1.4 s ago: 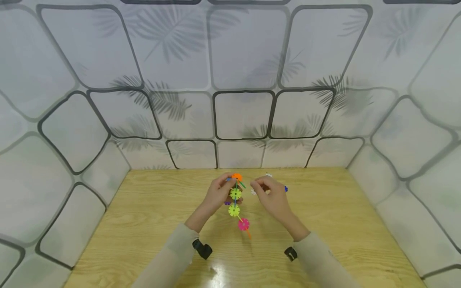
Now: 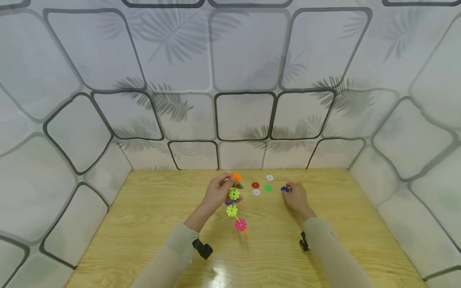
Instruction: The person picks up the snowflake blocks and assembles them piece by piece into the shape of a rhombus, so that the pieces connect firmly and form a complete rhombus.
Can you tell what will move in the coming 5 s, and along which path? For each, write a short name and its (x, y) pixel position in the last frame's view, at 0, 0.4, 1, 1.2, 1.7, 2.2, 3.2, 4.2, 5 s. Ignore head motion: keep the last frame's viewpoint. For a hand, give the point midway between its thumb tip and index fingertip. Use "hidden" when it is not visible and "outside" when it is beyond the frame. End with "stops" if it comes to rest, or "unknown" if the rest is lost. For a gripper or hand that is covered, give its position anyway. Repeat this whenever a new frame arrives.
dark blue snowflake block: (285, 189) (284, 189) (281, 191) (275, 189) (267, 184) (258, 187) (247, 191) stops
right hand: (285, 188) (285, 189) (280, 191) (275, 188) (267, 183) (257, 186) (247, 190) stops

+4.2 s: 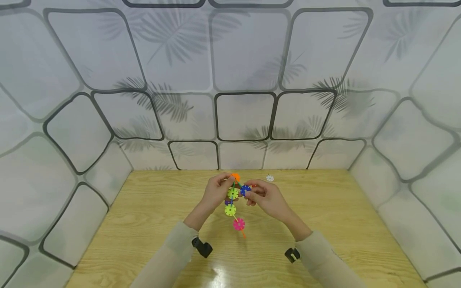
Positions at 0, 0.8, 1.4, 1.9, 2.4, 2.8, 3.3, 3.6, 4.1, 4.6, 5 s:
right hand: (245, 189) (245, 189) (245, 189) (249, 186) (262, 183) (261, 189) (259, 193) (258, 193) stops

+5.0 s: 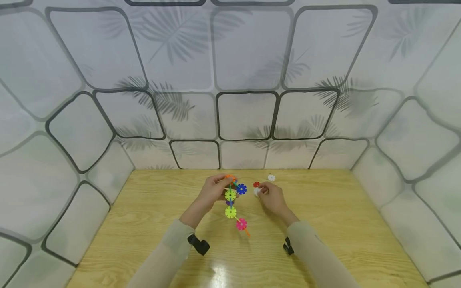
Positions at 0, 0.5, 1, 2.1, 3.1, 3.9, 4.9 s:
multicolored snowflake block assembly: (230, 199) (229, 199) (229, 198) (231, 197) (235, 203) stops
white snowflake block: (257, 191) (255, 186) (251, 188) (249, 189) (246, 188) (244, 191) (242, 188)
left hand: (236, 178) (232, 177) (232, 176) (234, 175) (240, 185) (243, 189) (239, 187)
right hand: (258, 190) (255, 188) (252, 190) (250, 191) (248, 190) (246, 192) (260, 185)

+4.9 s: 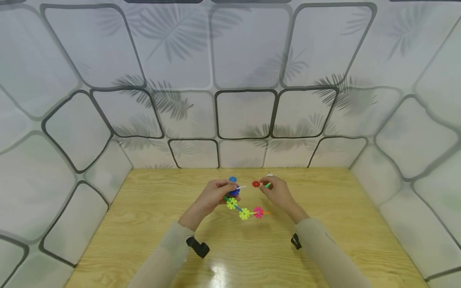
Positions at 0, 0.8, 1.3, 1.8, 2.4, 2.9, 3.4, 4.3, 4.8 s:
red snowflake block: (256, 184) (256, 184) (256, 184) (256, 186) (257, 186) (254, 184) (252, 183) (248, 185) (246, 185)
right hand: (259, 184) (258, 184) (256, 184) (257, 186) (257, 185) (254, 182) (253, 182) (248, 182) (246, 183)

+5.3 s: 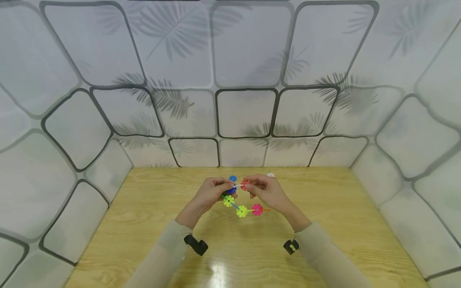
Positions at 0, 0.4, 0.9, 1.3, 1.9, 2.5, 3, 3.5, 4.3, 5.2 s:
multicolored snowflake block assembly: (230, 202) (233, 209) (233, 213) (233, 214) (231, 213) stops
dark blue snowflake block: (231, 191) (233, 197) (231, 202) (230, 203) (228, 201) stops
white snowflake block: (238, 186) (238, 190) (236, 195) (236, 196) (234, 194) (234, 194) (234, 194) (234, 194) (232, 193) (230, 192)
light green snowflake block: hidden hidden hidden hidden (268, 186) (268, 186) (268, 186) (269, 185) (269, 188) (259, 183)
right hand: (245, 183) (245, 184) (244, 188) (252, 182) (268, 178) (272, 184) (272, 186) (269, 184) (269, 187) (259, 184)

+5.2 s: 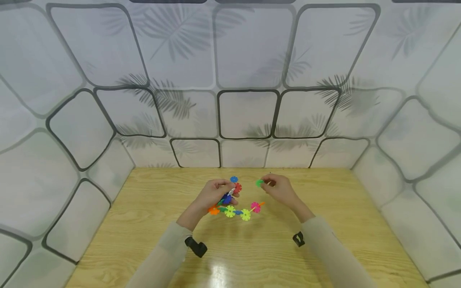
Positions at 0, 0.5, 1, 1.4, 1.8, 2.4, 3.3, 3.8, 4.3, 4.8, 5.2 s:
light green snowflake block: (260, 183) (253, 185) (249, 185) (247, 186) (246, 186) (246, 186) (244, 187) (244, 187) (244, 188) (244, 190) (245, 192)
right hand: (260, 184) (253, 185) (250, 187) (248, 187) (247, 187) (246, 187) (243, 189) (244, 189) (254, 185) (267, 181) (272, 181)

